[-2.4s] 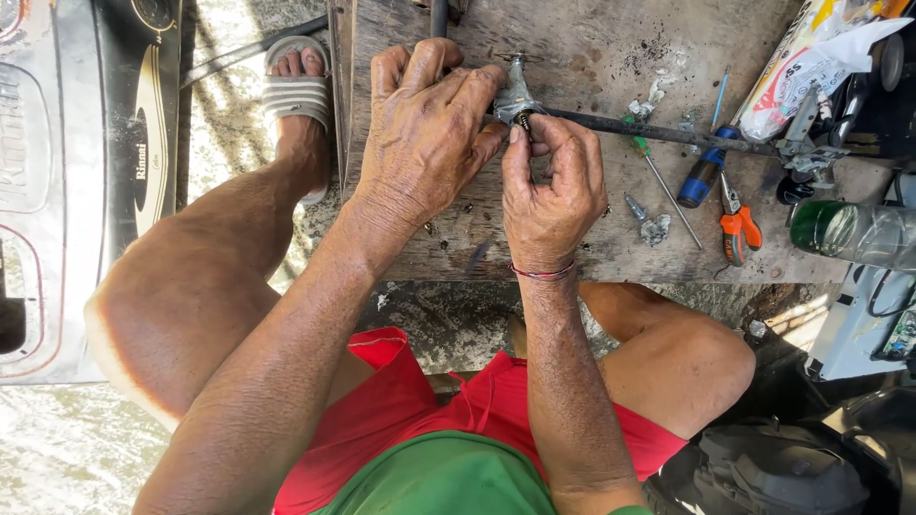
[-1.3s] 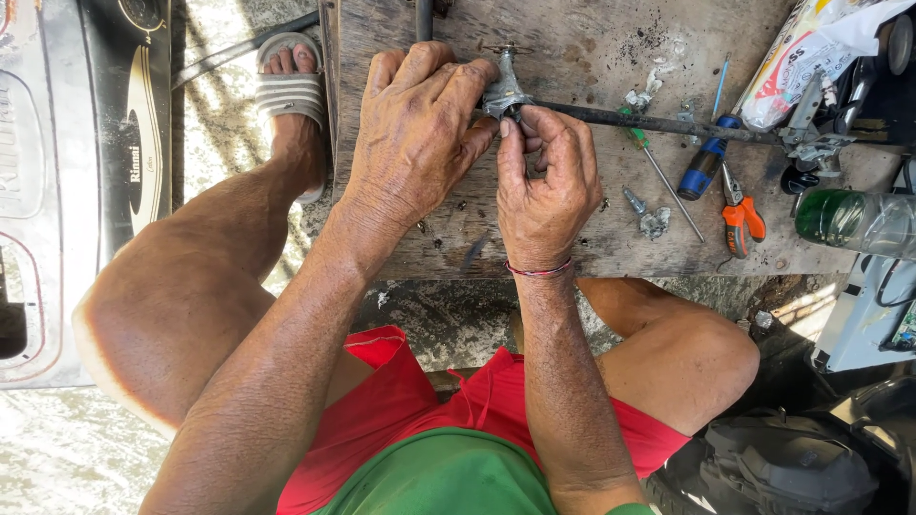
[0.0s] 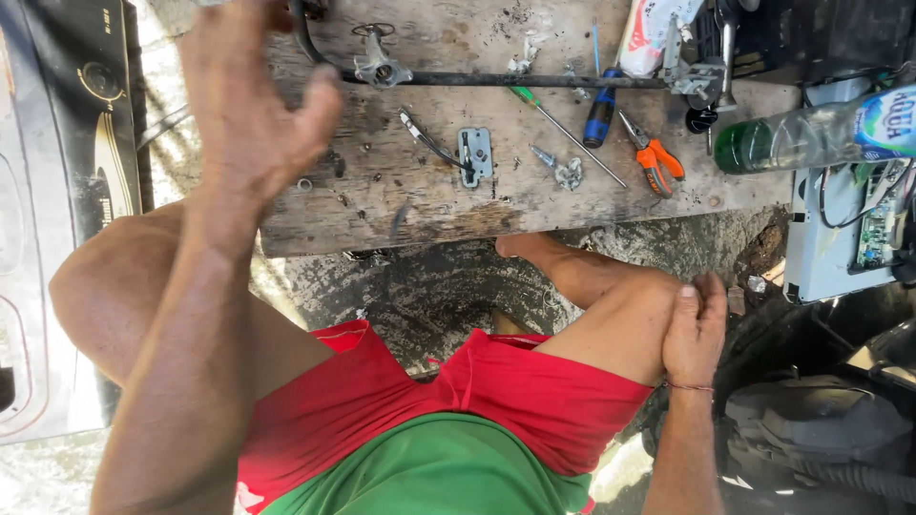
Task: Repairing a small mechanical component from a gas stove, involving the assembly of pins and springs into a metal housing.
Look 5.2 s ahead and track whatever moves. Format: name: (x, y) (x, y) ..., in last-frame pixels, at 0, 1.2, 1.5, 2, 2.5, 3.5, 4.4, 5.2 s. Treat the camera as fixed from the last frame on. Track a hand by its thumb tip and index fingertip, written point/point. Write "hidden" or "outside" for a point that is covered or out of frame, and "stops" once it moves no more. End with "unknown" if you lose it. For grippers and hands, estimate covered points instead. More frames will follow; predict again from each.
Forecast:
left hand: (323, 70)/(298, 10) (262, 283)/(173, 208) (272, 279)/(189, 192) (301, 269)/(219, 175) (502, 314)/(471, 263) (569, 170)/(515, 164) (584, 125)/(537, 137) (580, 108)/(545, 114)
right hand: (679, 289)/(706, 269) (606, 382)/(619, 355) (543, 296)/(552, 269) (477, 293)/(515, 280) (457, 388)/(483, 336) (544, 99)/(556, 98) (586, 78)/(555, 92) (570, 58)/(584, 54)

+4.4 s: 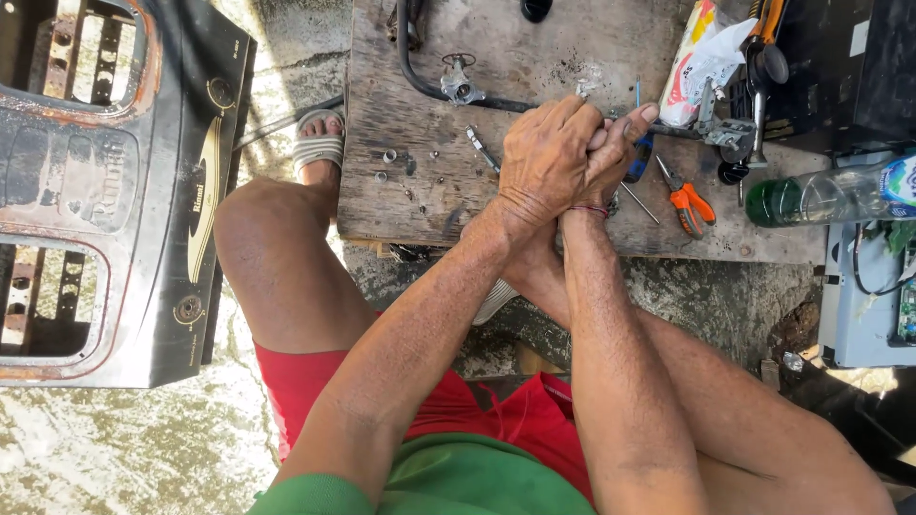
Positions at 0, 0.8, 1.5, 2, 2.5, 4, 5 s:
left hand: (630, 125)/(588, 139) (626, 120)/(594, 128) (614, 109)/(593, 112) (572, 209)/(548, 149) (575, 208)/(560, 162) (624, 156)/(575, 147) (572, 139)/(539, 138)
right hand: (629, 113)/(600, 124) (614, 104)/(626, 104) (638, 107)/(593, 111) (562, 117)/(585, 116) (550, 157)/(549, 128) (648, 130)/(601, 156) (583, 126)/(548, 126)

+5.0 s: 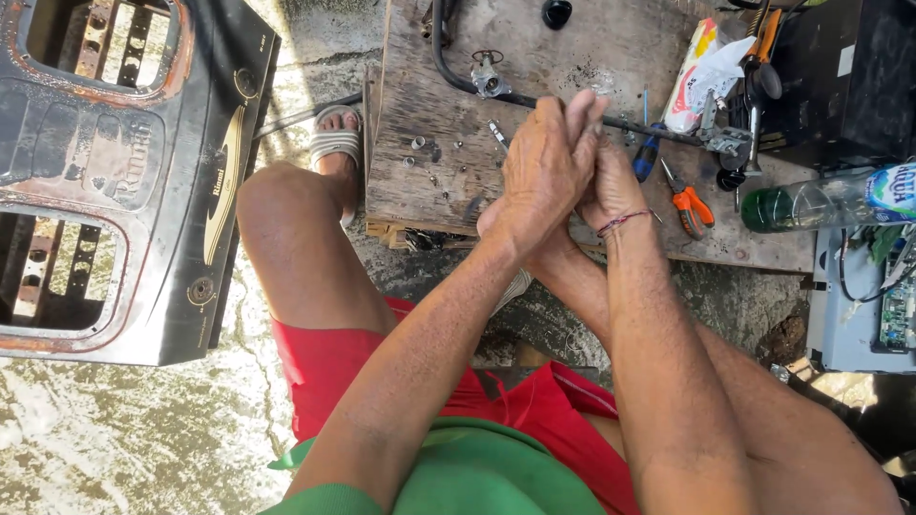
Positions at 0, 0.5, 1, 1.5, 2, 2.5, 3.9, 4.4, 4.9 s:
left hand: (597, 127)/(565, 126) (601, 206)/(621, 158) (559, 302)/(556, 272) (531, 295)/(547, 278) (543, 330)/(539, 306) (517, 318)/(515, 306) outside outside (452, 51)/(454, 22)
right hand: (605, 118)/(570, 120) (702, 129)/(626, 152) (596, 260)/(565, 278) (574, 264)/(554, 279) (555, 276)/(575, 286) (522, 331)/(523, 312) (551, 219)/(550, 202) (542, 207)/(541, 188) (555, 184)/(554, 168)

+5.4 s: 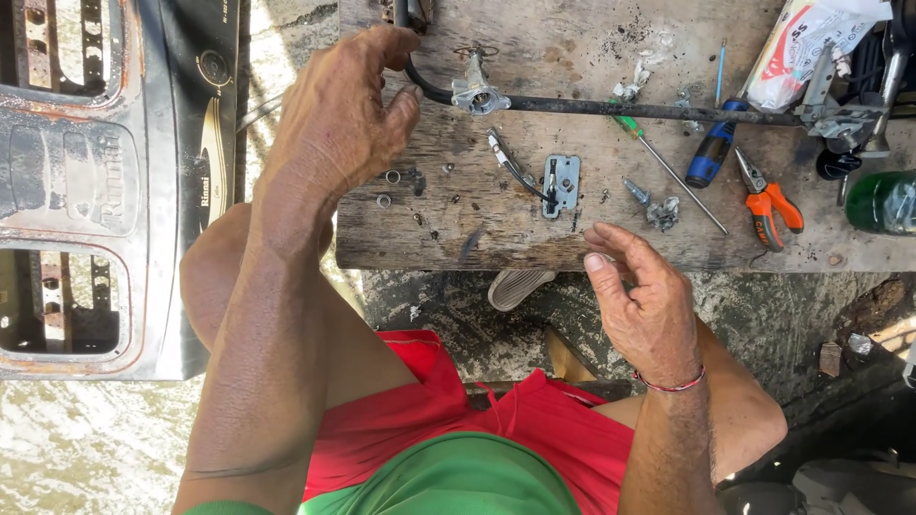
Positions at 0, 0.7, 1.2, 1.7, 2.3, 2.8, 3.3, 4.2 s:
bent black gas pipe with valves: (580, 107) (573, 104) (580, 105) (573, 109) (580, 127) (597, 124) (614, 116) (619, 120)
metal igniter plate with black wire: (561, 183) (561, 183) (561, 183) (561, 183) (561, 183) (561, 183) (561, 183) (583, 207)
left hand: (399, 96)/(411, 39) (413, 81)/(422, 65) (428, 76)/(434, 67) (419, 101)/(427, 78) (433, 134)/(434, 110) (450, 151)/(450, 135) (464, 155)/(463, 125) (521, 232)/(515, 207)
right hand: (596, 256)/(594, 229) (579, 228)/(586, 213) (570, 228)/(582, 201) (708, 163)/(719, 144) (638, 123)/(664, 109) (650, 111)/(682, 95) (657, 158)/(658, 144) (598, 230)/(591, 227)

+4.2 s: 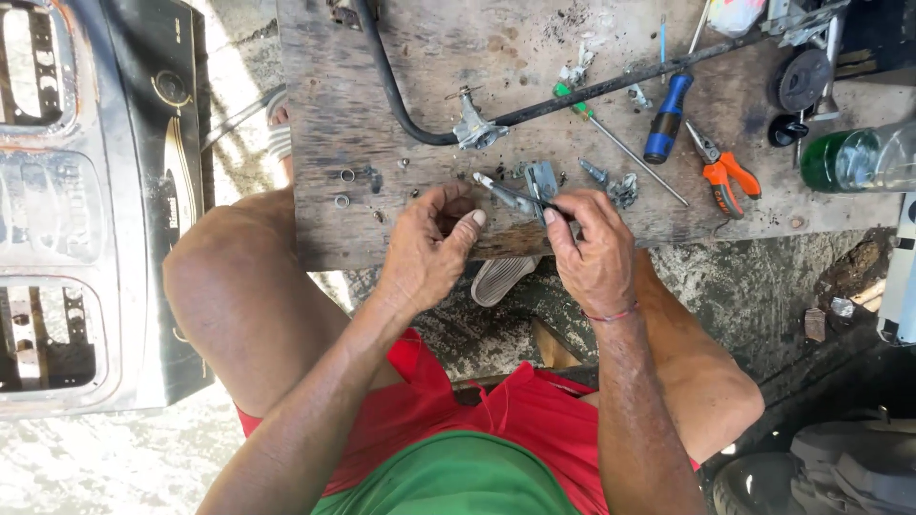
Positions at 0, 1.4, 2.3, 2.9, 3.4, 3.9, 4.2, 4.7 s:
metal igniter plate with black wire: (541, 186) (528, 206) (478, 233) (410, 201) (454, 210) (489, 238) (492, 238) (409, 206)
small metal bracket with hole: (638, 96) (638, 96) (638, 96) (638, 96) (638, 96) (638, 106) (603, 155) (566, 192)
left hand: (481, 214)/(475, 191) (517, 222)/(518, 193) (450, 261)/(436, 181) (400, 224)/(354, 153) (432, 232)/(404, 162) (471, 250)/(462, 199) (478, 249)/(463, 191) (398, 215)/(362, 148)
right hand: (556, 206)/(550, 204) (548, 222)/(557, 190) (501, 238)/(506, 222) (599, 189)/(597, 173) (620, 144)/(624, 133) (648, 125)/(652, 124) (617, 171)/(615, 170) (590, 194)/(578, 187)

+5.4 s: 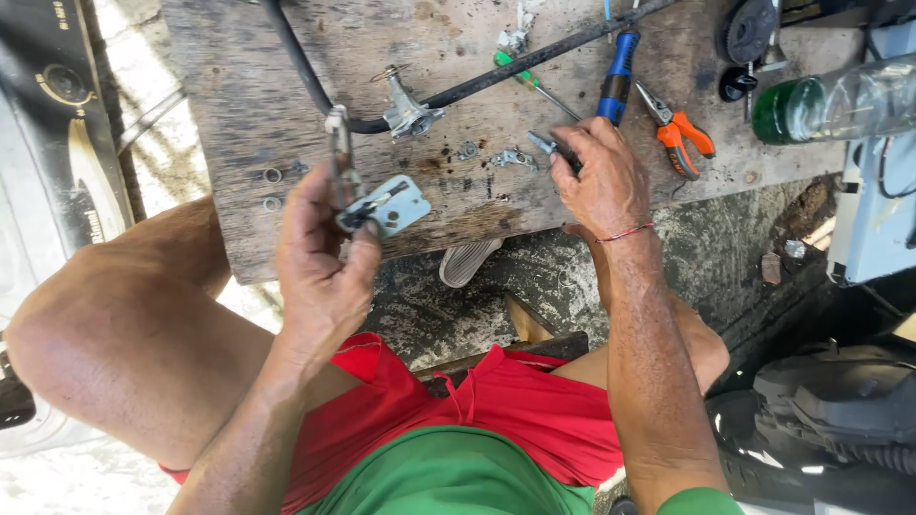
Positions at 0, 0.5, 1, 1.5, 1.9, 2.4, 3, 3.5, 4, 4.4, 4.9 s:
metal igniter plate with black wire: (389, 206) (406, 225) (397, 217) (372, 201) (377, 202) (374, 210) (374, 191) (408, 220) (417, 212) (408, 206) (390, 198)
small metal bracket with hole: (512, 157) (512, 157) (512, 157) (513, 158) (511, 147) (477, 193) (447, 206) (412, 232) (419, 231) (408, 228) (391, 218)
short grey metal valve shaft: (544, 143) (544, 164) (545, 157) (538, 156) (536, 141) (508, 187) (484, 202) (457, 240) (457, 248) (538, 191) (525, 137)
left hand: (366, 225)/(338, 165) (385, 242)/(365, 186) (373, 240)/(362, 194) (355, 224)/(345, 201) (354, 226)/(348, 193) (353, 224)/(339, 203) (360, 206)/(334, 176) (393, 232)/(393, 200) (414, 241)/(408, 201) (400, 233)/(395, 195) (381, 224)/(375, 185)
right hand: (557, 157)/(553, 134) (545, 172)/(549, 152) (541, 163)/(543, 153) (537, 170)/(530, 170) (528, 161)/(523, 156) (505, 196)/(497, 190) (474, 214)/(468, 200) (467, 225)/(457, 210) (464, 234)/(457, 218) (516, 200)/(514, 172) (524, 142)/(530, 126)

